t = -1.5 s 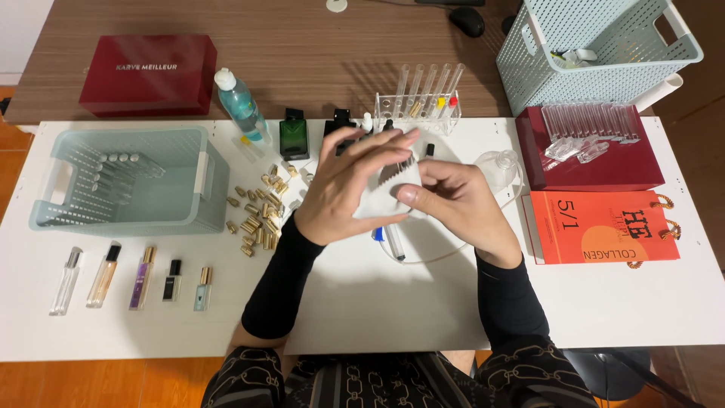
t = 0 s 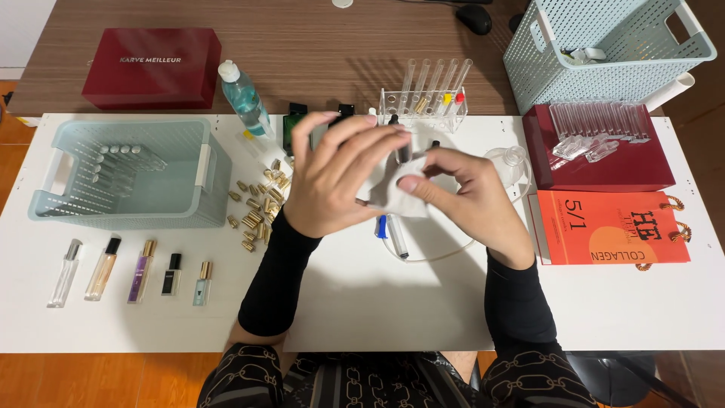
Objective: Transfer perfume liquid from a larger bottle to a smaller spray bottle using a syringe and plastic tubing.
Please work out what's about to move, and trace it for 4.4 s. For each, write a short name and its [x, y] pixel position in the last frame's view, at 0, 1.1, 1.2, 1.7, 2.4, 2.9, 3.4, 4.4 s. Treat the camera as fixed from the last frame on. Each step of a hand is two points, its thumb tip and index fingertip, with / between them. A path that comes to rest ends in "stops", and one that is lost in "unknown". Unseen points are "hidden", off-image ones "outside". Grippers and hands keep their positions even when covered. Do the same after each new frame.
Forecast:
small clear glass spray bottle with silver cap: [394, 170] [397, 170] [397, 171] [394, 164] [389, 172] [401, 168] [404, 195] [406, 191]
white wiping cloth: [403, 190] [399, 198] [403, 202] [384, 215] [415, 132] [397, 134] [393, 177] [401, 153]
left hand: [411, 201]/[404, 137] [395, 188]/[396, 134] [397, 189]/[397, 136] [378, 185]/[398, 142] [394, 200]/[384, 135] [400, 193]/[394, 134] [408, 222]/[397, 153] [408, 220]/[391, 149]
right hand: [408, 182]/[412, 176] [400, 194]/[402, 176] [403, 187]/[406, 182] [391, 187]/[389, 183] [429, 128]/[424, 155] [414, 148]/[411, 137] [418, 166]/[404, 178] [414, 165]/[396, 162]

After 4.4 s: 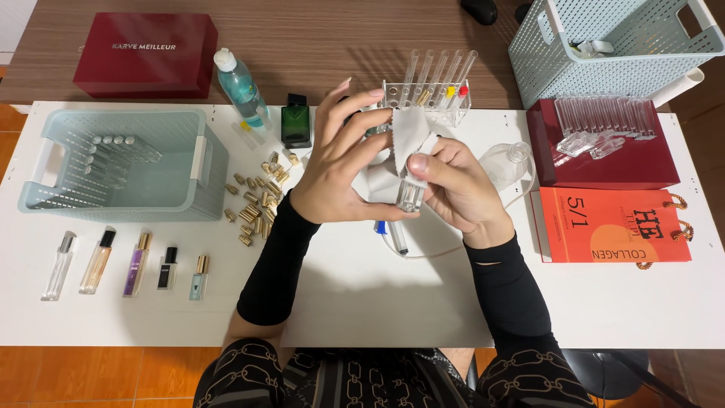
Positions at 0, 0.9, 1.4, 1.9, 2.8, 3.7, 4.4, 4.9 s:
white wiping cloth: [407, 144] [399, 155] [402, 142] [408, 146] [402, 161] [404, 181] [413, 171] [410, 167]
left hand: [412, 215]/[397, 140] [416, 208]/[394, 137] [419, 214]/[396, 136] [415, 214]/[391, 137] [413, 228]/[394, 149] [418, 222]/[398, 155] [424, 231]/[402, 157] [424, 222]/[396, 156]
right hand: [420, 157]/[401, 154] [431, 128]/[402, 139] [418, 145]/[398, 149] [416, 152]/[395, 148] [415, 170]/[398, 176] [425, 168]/[404, 170] [434, 162]/[412, 171] [431, 160]/[409, 170]

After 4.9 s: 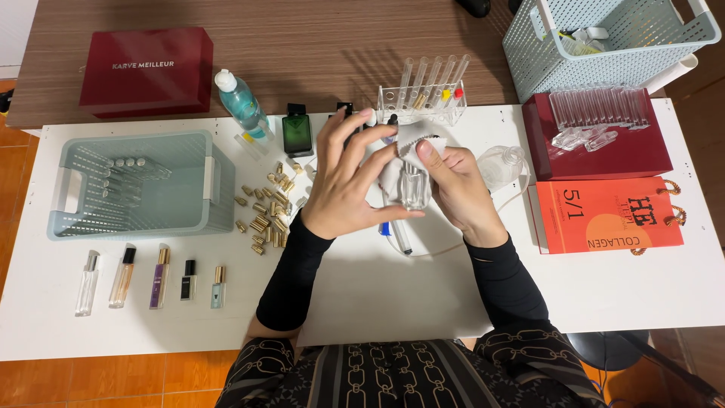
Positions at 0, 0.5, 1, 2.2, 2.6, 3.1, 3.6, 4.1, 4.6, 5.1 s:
small clear glass spray bottle with silver cap: [412, 181] [409, 182] [389, 161] [394, 164] [392, 160] [396, 165] [406, 172] [396, 167] [405, 172] [395, 167]
white wiping cloth: [406, 159] [407, 153] [397, 171] [424, 165] [418, 156] [394, 176] [399, 188] [390, 185] [399, 194] [395, 187]
left hand: [421, 212]/[391, 150] [413, 206]/[388, 155] [400, 182]/[384, 132] [407, 192]/[381, 133] [406, 189]/[380, 131] [404, 188]/[386, 138] [406, 201]/[414, 140] [398, 199]/[400, 133] [407, 203]/[404, 139] [396, 193]/[391, 135]
right hand: [425, 151]/[405, 161] [413, 157]/[398, 166] [396, 186]/[388, 171] [433, 145]/[427, 148] [426, 159]/[420, 160] [415, 168]/[409, 164] [410, 190]/[402, 182] [397, 194]/[403, 184] [405, 195]/[405, 185] [392, 193]/[396, 179]

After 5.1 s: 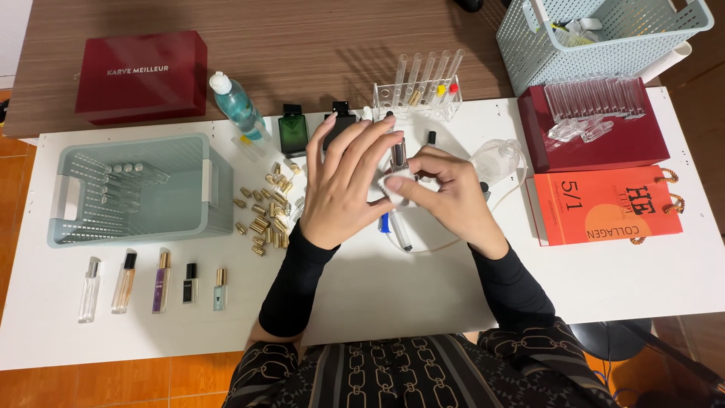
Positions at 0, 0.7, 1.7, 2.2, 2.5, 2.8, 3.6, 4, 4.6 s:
white wiping cloth: [398, 186] [400, 193] [397, 194] [402, 202] [399, 208] [402, 197] [404, 202] [406, 202] [413, 212]
left hand: [399, 191]/[393, 134] [403, 205]/[392, 142] [401, 194]/[393, 135] [394, 198]/[399, 140] [398, 201]/[401, 141] [394, 200]/[402, 144] [396, 195]/[404, 144] stops
right hand: [395, 191]/[398, 177] [400, 185]/[403, 189] [396, 189]/[391, 183] [394, 196]/[395, 191] [398, 186]/[396, 185] [401, 182]/[406, 186] [396, 187]/[397, 180] [398, 187]/[397, 185] [403, 175]/[403, 186]

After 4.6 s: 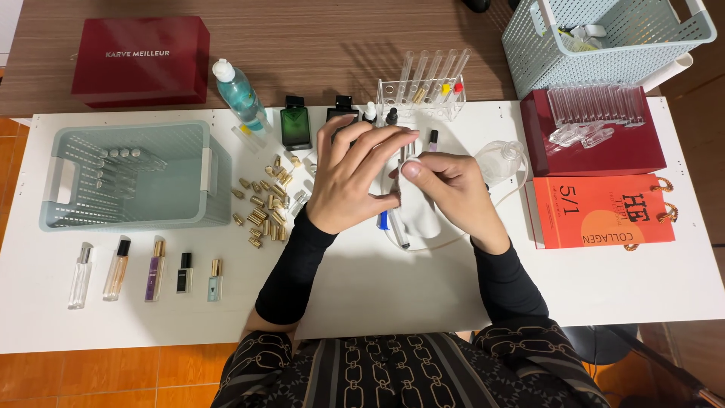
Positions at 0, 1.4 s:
white wiping cloth: [417, 206] [408, 190]

